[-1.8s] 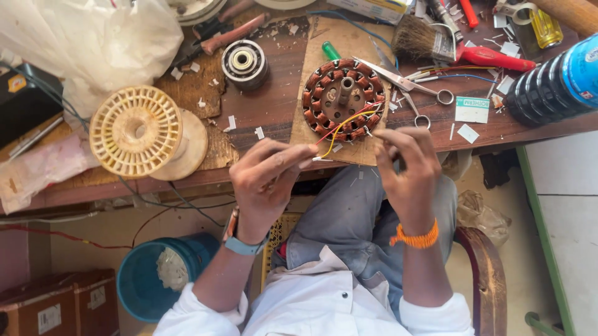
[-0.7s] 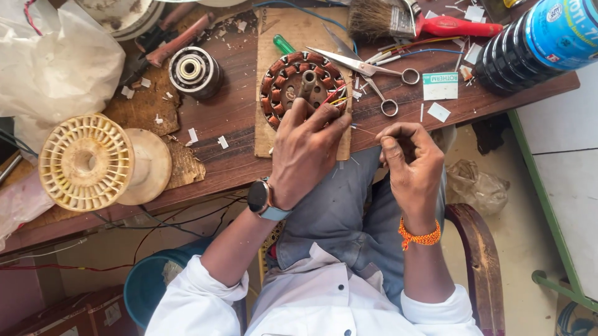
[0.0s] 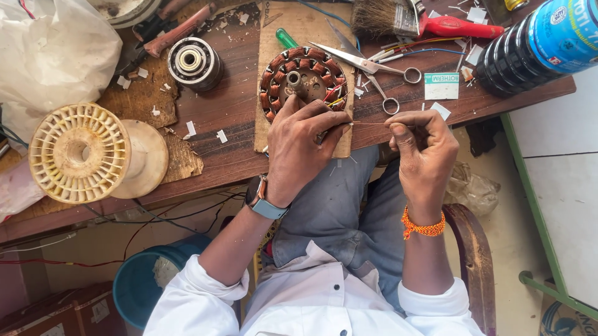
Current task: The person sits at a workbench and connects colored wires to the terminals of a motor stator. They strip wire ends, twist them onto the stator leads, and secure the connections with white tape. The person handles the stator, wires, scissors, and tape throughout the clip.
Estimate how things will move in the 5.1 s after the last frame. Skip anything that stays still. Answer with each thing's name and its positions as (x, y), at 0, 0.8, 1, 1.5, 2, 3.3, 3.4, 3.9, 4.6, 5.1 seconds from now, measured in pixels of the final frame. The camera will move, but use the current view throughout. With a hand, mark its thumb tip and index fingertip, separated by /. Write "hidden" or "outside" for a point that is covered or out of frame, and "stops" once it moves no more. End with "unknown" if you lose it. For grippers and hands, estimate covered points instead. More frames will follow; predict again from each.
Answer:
copper-wound motor stator: (303, 87) (302, 84) (301, 83) (301, 84) (302, 84) (295, 84) (296, 84) (295, 85) (293, 89) (291, 90)
yellow lead wire with thin copper end: (360, 122) (354, 122) (351, 119) (353, 122) (353, 122) (338, 124) (339, 120) (336, 120) (335, 114) (334, 116)
left hand: (347, 127)/(347, 116) (347, 128)/(351, 119) (349, 127)/(348, 118) (345, 127)/(345, 117) (345, 129)/(346, 121) (335, 130)/(335, 121) (335, 135)/(338, 127) (336, 135)/(335, 127) (333, 139)/(336, 129) (327, 138)/(333, 128)
right hand: (391, 121)/(397, 123) (391, 126)/(400, 127) (394, 141)/(403, 131) (370, 128)/(371, 120) (365, 132)/(368, 121) (341, 145)/(345, 138) (347, 136)/(351, 131) (341, 138)/(348, 134) (343, 112)/(348, 109) (343, 116)/(349, 113)

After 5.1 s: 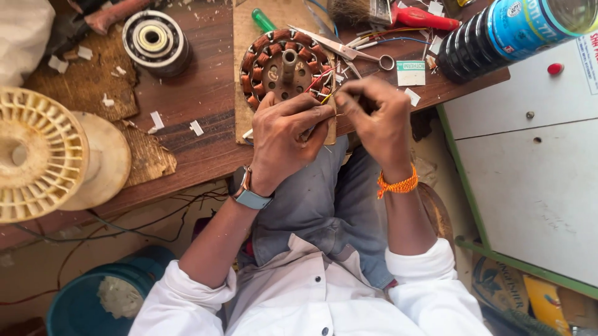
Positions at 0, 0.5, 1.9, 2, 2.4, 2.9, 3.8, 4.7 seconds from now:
right hand: (339, 100)/(344, 96) (335, 110)/(338, 105) (331, 126)/(336, 117) (334, 119)/(338, 111) (336, 119)/(339, 114) (337, 106)/(341, 101) (336, 110)/(340, 103) (355, 91)/(345, 97)

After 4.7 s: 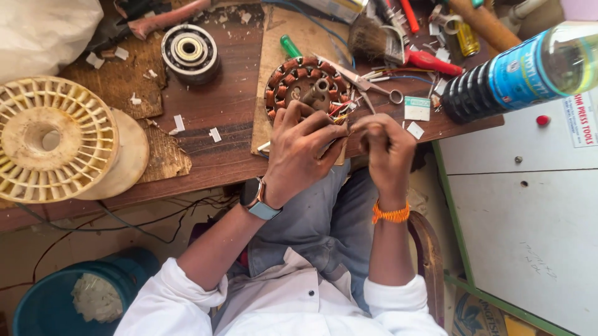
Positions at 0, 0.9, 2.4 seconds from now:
right hand: (366, 120)/(355, 123) (360, 129)/(352, 127) (355, 127)/(353, 129)

